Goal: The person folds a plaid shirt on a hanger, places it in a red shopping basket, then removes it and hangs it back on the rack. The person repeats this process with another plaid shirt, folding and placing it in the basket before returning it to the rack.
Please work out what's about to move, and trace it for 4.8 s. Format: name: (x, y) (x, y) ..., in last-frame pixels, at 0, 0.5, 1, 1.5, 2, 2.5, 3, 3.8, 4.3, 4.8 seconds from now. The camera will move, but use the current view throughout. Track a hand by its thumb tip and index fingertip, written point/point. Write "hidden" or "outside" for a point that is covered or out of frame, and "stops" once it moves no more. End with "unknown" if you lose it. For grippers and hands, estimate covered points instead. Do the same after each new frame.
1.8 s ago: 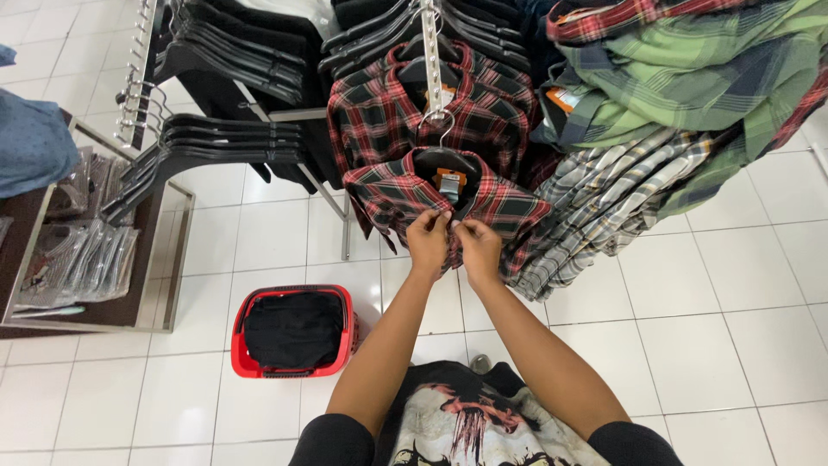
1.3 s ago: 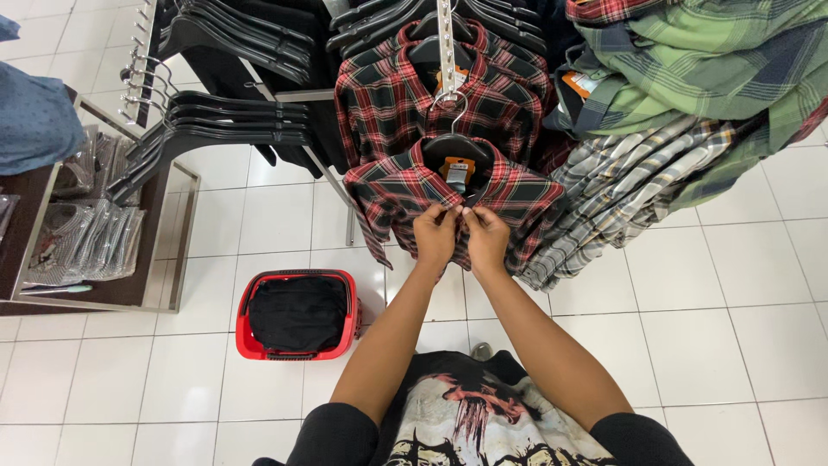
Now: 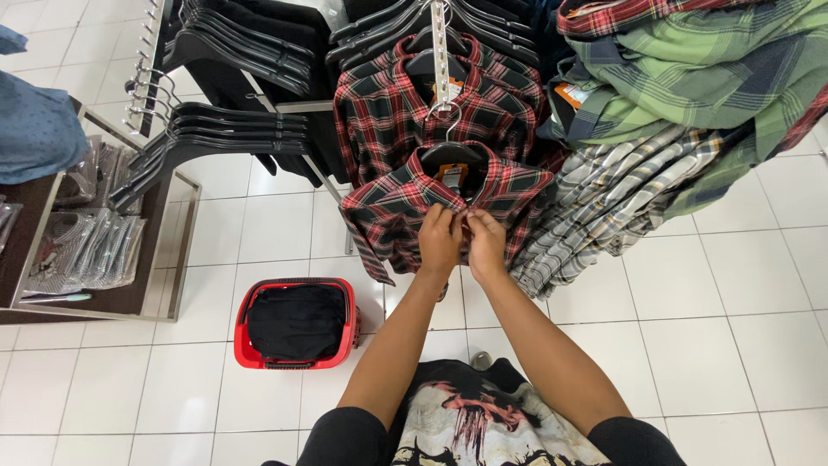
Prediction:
red and black plaid shirt on a hanger: (448, 207) (445, 204) (450, 201) (450, 206) (438, 191) (430, 194) (441, 201) (441, 204) (434, 201) (441, 202)
left hand: (460, 213)/(456, 217) (454, 203)/(451, 215) (452, 196)/(458, 195) (411, 171)/(395, 145) (398, 171)/(397, 153) (389, 173)/(388, 161) (378, 185)/(374, 172) (359, 188)/(357, 173) (343, 185)/(336, 171) (347, 192)/(353, 178)
right hand: (467, 213)/(465, 212) (457, 211)/(456, 209) (467, 204)/(460, 212) (474, 176)/(482, 160) (460, 171)/(462, 133) (480, 163)/(478, 151) (506, 172)/(518, 163) (517, 179)/(535, 180) (530, 172)/(525, 167) (537, 169)/(539, 158)

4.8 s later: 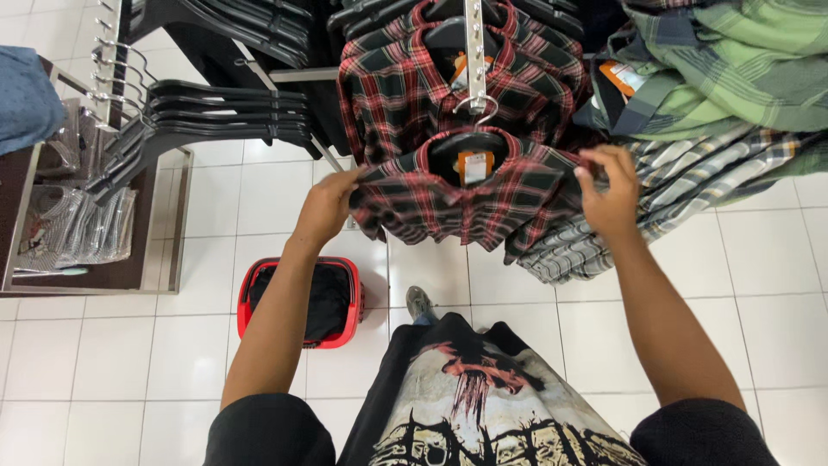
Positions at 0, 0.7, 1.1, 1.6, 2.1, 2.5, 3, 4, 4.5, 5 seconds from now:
red and black plaid shirt on a hanger: (466, 199) (466, 199) (466, 197) (464, 198) (462, 195) (464, 199) (466, 166) (460, 137) stops
left hand: (358, 185)/(365, 168) (349, 179)/(355, 169) (376, 180)/(372, 160) (369, 178)/(370, 162) (456, 148)/(457, 113) (451, 108)/(464, 107) (456, 7)/(464, 13) outside outside outside
right hand: (579, 164)/(582, 152) (566, 177)/(576, 153) (572, 162)/(569, 159) (559, 165)/(566, 155) (484, 132)/(493, 113) (489, 117)/(483, 120) (497, 19)/(490, 25) outside outside outside

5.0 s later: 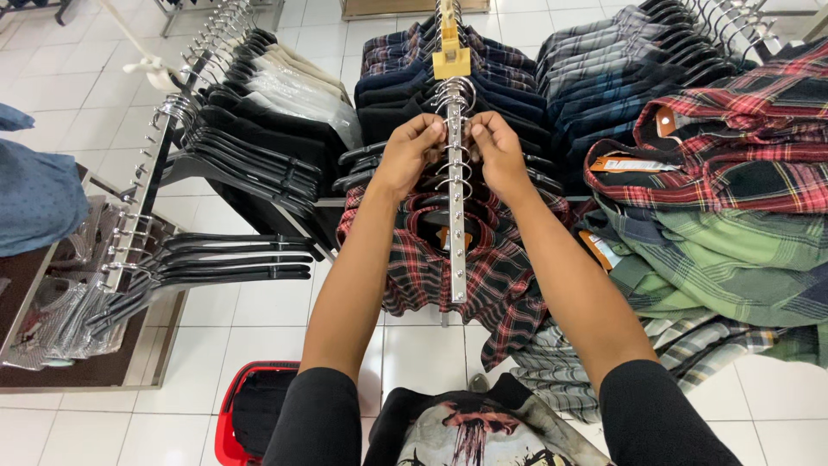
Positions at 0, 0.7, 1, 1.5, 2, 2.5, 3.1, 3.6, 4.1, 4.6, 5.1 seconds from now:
black plastic hanger: (466, 129) (470, 131) (485, 133) (482, 145) (485, 139) (494, 138) (507, 149) (648, 221) (506, 343) (460, 325) (464, 303)
left hand: (442, 125)/(447, 129) (433, 116)/(434, 103) (481, 96)/(458, 56) (465, 101)/(473, 88) (475, 95)/(479, 84) (477, 124)/(474, 91) (463, 158)/(477, 118) (463, 222)/(457, 182) (435, 354)/(429, 324) (395, 331)/(397, 315) (405, 323)/(398, 302)
right hand: (475, 124)/(470, 127) (482, 114)/(475, 114) (485, 94)/(480, 90) (480, 109)/(475, 106) (485, 138)/(478, 124) (492, 141)/(487, 121) (523, 165)/(520, 127) (660, 242)/(670, 194) (531, 367)/(513, 327) (477, 343)/(467, 310) (479, 316)/(480, 290)

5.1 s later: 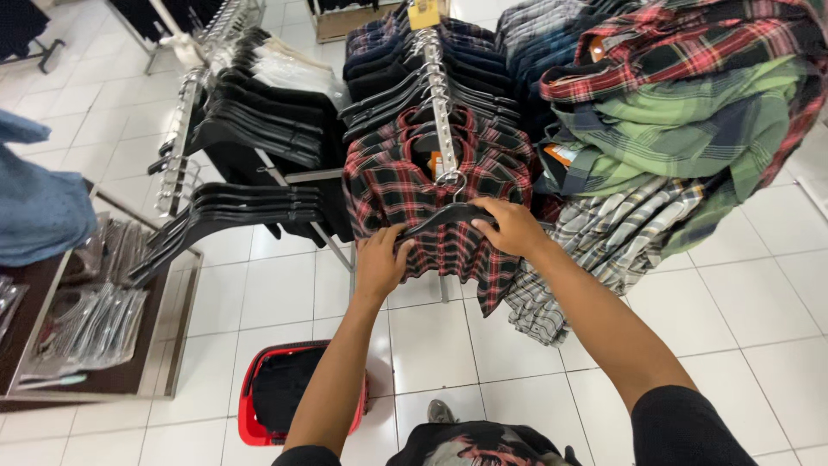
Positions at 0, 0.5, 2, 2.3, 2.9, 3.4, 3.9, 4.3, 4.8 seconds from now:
red and black plaid shirt: (686, 45) (686, 45) (699, 43) (713, 39) (774, 10) outside outside outside (712, 408)
left hand: (412, 241)/(405, 227) (582, 217)/(582, 199) (651, 70)/(636, 82) (699, 87)/(677, 114) outside/(771, 3) outside outside outside (763, 377)/(729, 354)
right hand: (473, 222)/(471, 203) (625, 158)/(622, 139) (746, 21)/(743, 1) outside outside outside outside outside (800, 389)/(812, 380)

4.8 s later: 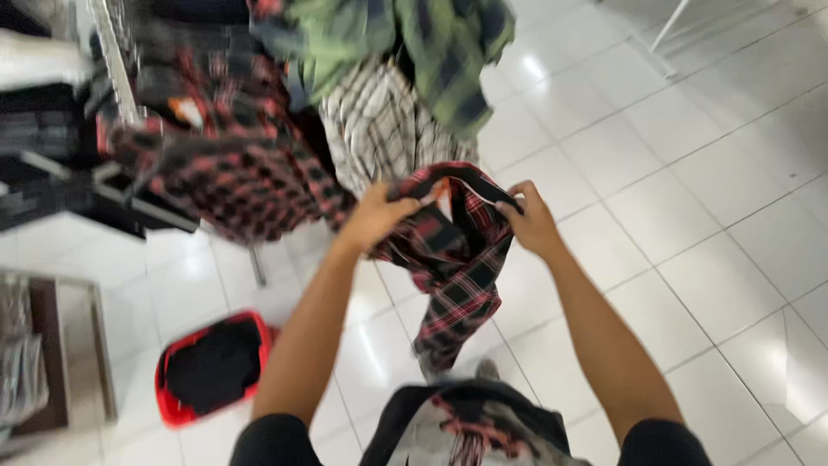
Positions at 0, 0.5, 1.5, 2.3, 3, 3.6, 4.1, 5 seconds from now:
black plastic hanger: (175, 149) (175, 149) (175, 149) (177, 154) (203, 155) (220, 157) (180, 154) (182, 165)
red and black plaid shirt: (446, 246) (357, 329) (244, 353) (197, 241) (179, 214) (207, 216) (241, 195) (207, 208)
left hand: (427, 204)/(422, 196) (266, 316)/(258, 319) (163, 333)/(165, 325) (144, 247)/(138, 249) (130, 206)/(129, 205) (193, 160)/(194, 151) (195, 169)/(194, 161) (173, 195)/(161, 169)
right hand: (497, 206)/(508, 196) (394, 239)/(392, 236) (199, 322)/(221, 317) (162, 175)/(179, 179) (195, 178)/(196, 177) (244, 190)/(241, 181) (313, 155)/(313, 148) (259, 192)/(251, 163)

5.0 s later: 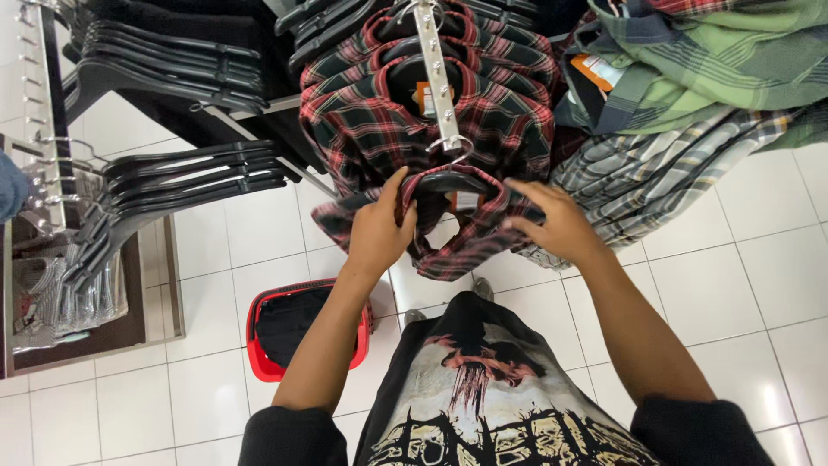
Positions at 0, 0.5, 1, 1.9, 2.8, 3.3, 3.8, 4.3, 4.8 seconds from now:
black plastic hanger: (450, 181) (447, 179) (446, 164) (451, 174) (464, 178) (458, 166) (457, 175) stops
red and black plaid shirt: (446, 230) (453, 224) (448, 209) (453, 224) (463, 230) stops
left hand: (412, 207)/(405, 169) (396, 214)/(384, 211) (355, 192)/(357, 186) (366, 213)/(354, 204) (432, 188)/(419, 172) (431, 179)/(419, 176) (421, 201)/(411, 169) (419, 202)/(410, 178) (406, 204)/(401, 184)
right hand: (508, 223)/(508, 183) (498, 204)/(501, 164) (545, 163)/(550, 163) (558, 169)/(563, 171) (531, 156)/(505, 159) (505, 169)/(482, 140) (499, 177)/(489, 139) (488, 176)/(487, 155) (496, 180)/(492, 158)

